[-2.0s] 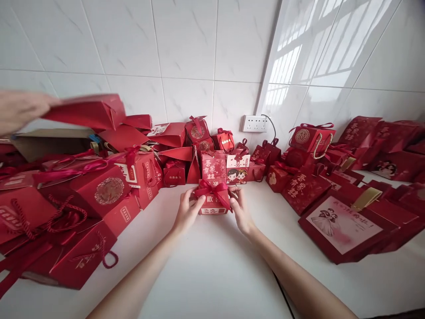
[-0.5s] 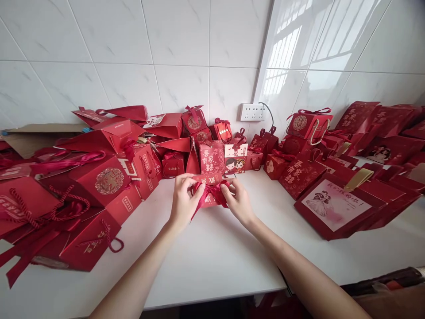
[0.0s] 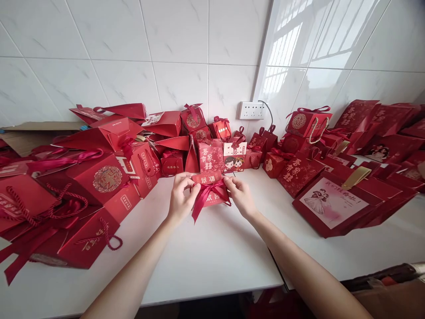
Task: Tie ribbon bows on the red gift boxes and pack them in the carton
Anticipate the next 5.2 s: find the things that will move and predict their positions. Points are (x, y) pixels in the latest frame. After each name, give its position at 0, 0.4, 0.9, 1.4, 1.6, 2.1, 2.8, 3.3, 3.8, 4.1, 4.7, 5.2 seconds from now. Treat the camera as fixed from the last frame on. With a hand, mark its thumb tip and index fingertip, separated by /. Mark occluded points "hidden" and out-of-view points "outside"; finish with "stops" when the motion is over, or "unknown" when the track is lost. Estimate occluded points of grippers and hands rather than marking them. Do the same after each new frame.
red gift box with satin ribbon and red cord handles: (211, 191) (208, 195) (225, 193) (220, 218) (216, 225) (218, 241) (175, 235) (186, 247) (187, 245) (186, 247) (185, 256) (180, 269)
left hand: (198, 184)/(194, 191) (196, 180)/(192, 179) (179, 178)/(173, 190) (210, 235)/(222, 217) (196, 222)/(207, 224) (154, 175)/(156, 176) (180, 182)/(165, 190) (181, 233)/(175, 226) (176, 219)/(177, 224) (174, 220)/(173, 227) (182, 218)/(176, 224) (156, 189)/(153, 194)
right hand: (225, 176)/(221, 185) (216, 186)/(224, 189) (245, 162)/(240, 169) (222, 178)/(227, 187) (226, 181)/(229, 186) (237, 120)/(232, 135) (206, 187)/(210, 193) (187, 221)/(186, 221) (191, 222)/(188, 221) (193, 222)/(193, 226) (206, 217)/(216, 215) (242, 174)/(236, 168)

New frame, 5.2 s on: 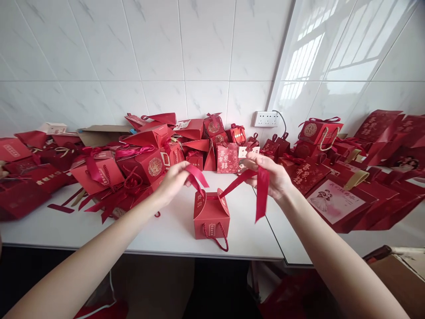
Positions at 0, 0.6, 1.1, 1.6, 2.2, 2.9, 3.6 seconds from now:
left hand: (194, 171)/(192, 174) (166, 168)/(168, 176) (167, 197)/(169, 197) unknown
right hand: (253, 161)/(249, 159) (267, 153)/(264, 163) (278, 158)/(276, 173) (267, 164)/(266, 156) (219, 135)/(219, 146) (204, 143)/(219, 141) (212, 168)/(206, 171)

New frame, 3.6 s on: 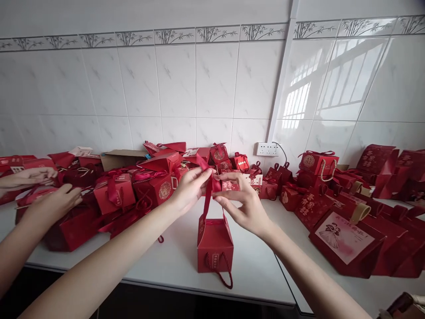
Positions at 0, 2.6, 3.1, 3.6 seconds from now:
red gift box with satin ribbon and red cord handles: (215, 246) (224, 241) (224, 245) (215, 246)
right hand: (220, 194)/(215, 197) (217, 240)/(213, 223) (215, 240)/(214, 228) (222, 240)/(216, 235)

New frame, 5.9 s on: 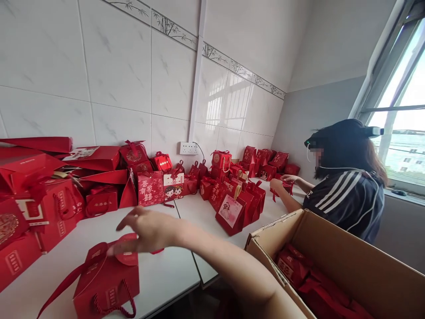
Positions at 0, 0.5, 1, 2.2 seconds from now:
bright red gift box with gold rope and white-lined flap: hidden (172, 205) (201, 234) (186, 215)
right hand: (100, 264)/(116, 232) (177, 240)/(181, 180) (217, 243)/(206, 225) (268, 188)/(272, 191)

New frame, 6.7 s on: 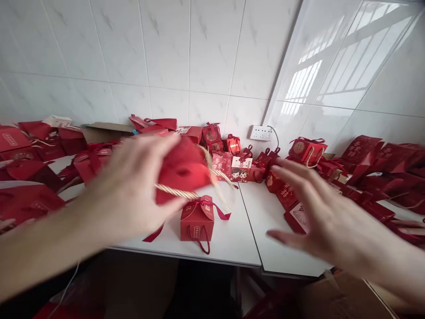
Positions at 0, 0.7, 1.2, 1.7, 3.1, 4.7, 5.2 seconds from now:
red gift box with gold rope and gold emblem: (181, 168) outside (422, 199) (408, 234) hidden hidden hidden
red gift box with cream label: hidden hidden hidden hidden (81, 219) outside (415, 211)
left hand: (186, 194)/(176, 134) (210, 208)/(224, 190) unknown
right hand: (271, 222)/(272, 166) (421, 174)/outside unknown

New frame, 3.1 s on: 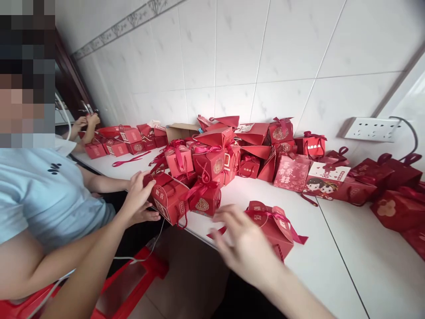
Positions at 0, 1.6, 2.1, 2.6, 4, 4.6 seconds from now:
dark red gift box with red rope and gold medallion: hidden hidden (276, 237) (424, 309) hidden hidden

